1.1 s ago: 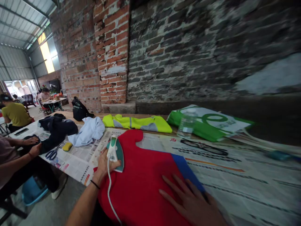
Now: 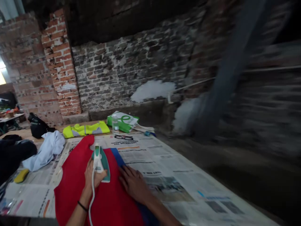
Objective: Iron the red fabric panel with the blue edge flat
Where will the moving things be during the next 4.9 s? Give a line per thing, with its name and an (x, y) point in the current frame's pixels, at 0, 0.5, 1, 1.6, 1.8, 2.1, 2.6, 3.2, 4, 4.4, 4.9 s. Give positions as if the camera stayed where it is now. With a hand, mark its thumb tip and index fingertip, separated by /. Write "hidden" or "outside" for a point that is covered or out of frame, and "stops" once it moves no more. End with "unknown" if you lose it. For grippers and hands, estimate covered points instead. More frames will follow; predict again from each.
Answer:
green and white iron: (100, 163) hidden hidden (76, 189) (76, 175) (74, 159) (87, 201) (104, 164) (107, 156) (102, 200) (73, 165)
right hand: (120, 179)/(117, 171) (123, 171)/(117, 162) (124, 171)/(117, 163) (127, 179)/(120, 170) (125, 178)/(121, 171) (121, 178)/(119, 170) (123, 177)/(120, 170) (126, 178)/(120, 171) stops

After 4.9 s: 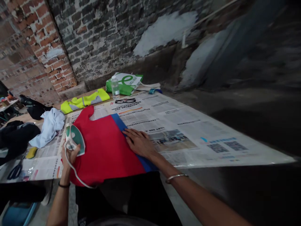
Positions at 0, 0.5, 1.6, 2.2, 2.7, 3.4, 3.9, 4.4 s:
green and white iron: (74, 139) (80, 159) (117, 153) (109, 133) (81, 160) (79, 155) (99, 134) (107, 144)
left hand: (78, 146)/(71, 141) (83, 170)/(74, 165) (123, 167)/(110, 152) (116, 143)/(105, 134) (86, 175)/(78, 168) (84, 166)/(74, 159) (104, 142)/(95, 135) (114, 156)/(102, 144)

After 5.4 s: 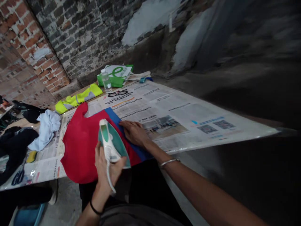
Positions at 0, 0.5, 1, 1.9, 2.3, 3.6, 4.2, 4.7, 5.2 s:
green and white iron: (112, 144) (88, 165) (93, 149) (100, 125) (92, 166) (90, 139) (94, 127) (105, 131) (106, 129)
left hand: (121, 156)/(107, 144) (91, 179)/(81, 168) unknown

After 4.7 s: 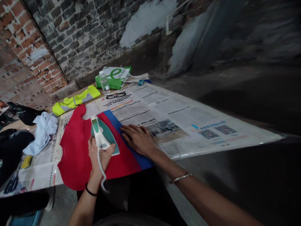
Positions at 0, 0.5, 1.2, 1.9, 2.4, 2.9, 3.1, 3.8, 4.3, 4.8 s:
green and white iron: (103, 136) (104, 133) (107, 152) (104, 163) (103, 163) (110, 143) (103, 134) (110, 142) (115, 150) (105, 137)
left hand: (113, 145)/(100, 137) (112, 142)/(101, 133) (98, 173)/(95, 161) (72, 175)/(71, 165) (73, 173)/(72, 167) (79, 168)/(77, 162) (88, 157)/(81, 150) unknown
right hand: (125, 135)/(119, 130) (127, 135)/(120, 131) (107, 133)/(105, 132) (98, 158)/(90, 152) (93, 156)/(95, 150) (100, 132)/(105, 129) (95, 125)/(99, 123) unknown

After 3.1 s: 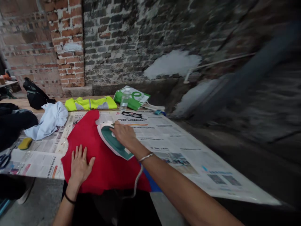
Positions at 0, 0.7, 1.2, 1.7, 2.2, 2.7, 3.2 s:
green and white iron: (114, 139) (120, 150) (125, 159) (117, 143) (115, 163) (95, 148) (112, 169)

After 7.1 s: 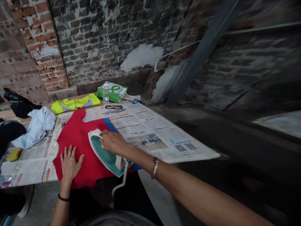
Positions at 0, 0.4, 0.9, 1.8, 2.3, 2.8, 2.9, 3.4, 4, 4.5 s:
green and white iron: (108, 152) (102, 131) (110, 162) (96, 160) (90, 162) (107, 155) (106, 150) (103, 137) (107, 145) (108, 134)
left hand: (80, 155)/(74, 147) (80, 155)/(74, 147) (78, 153)/(71, 146) (58, 154)/(55, 148) (57, 157)/(51, 149) (52, 155)/(55, 149) (52, 156)/(56, 149) (55, 155)/(57, 149) (79, 140)/(76, 135) (74, 139)/(70, 134)
right hand: (100, 138)/(102, 137) (98, 122)/(96, 122) (102, 150)/(104, 145) (90, 152)/(88, 145) (85, 156)/(82, 149) (100, 143)/(101, 139) (99, 138)/(100, 135) (98, 129)/(98, 129) (101, 133)/(102, 133) (102, 124)/(103, 123)

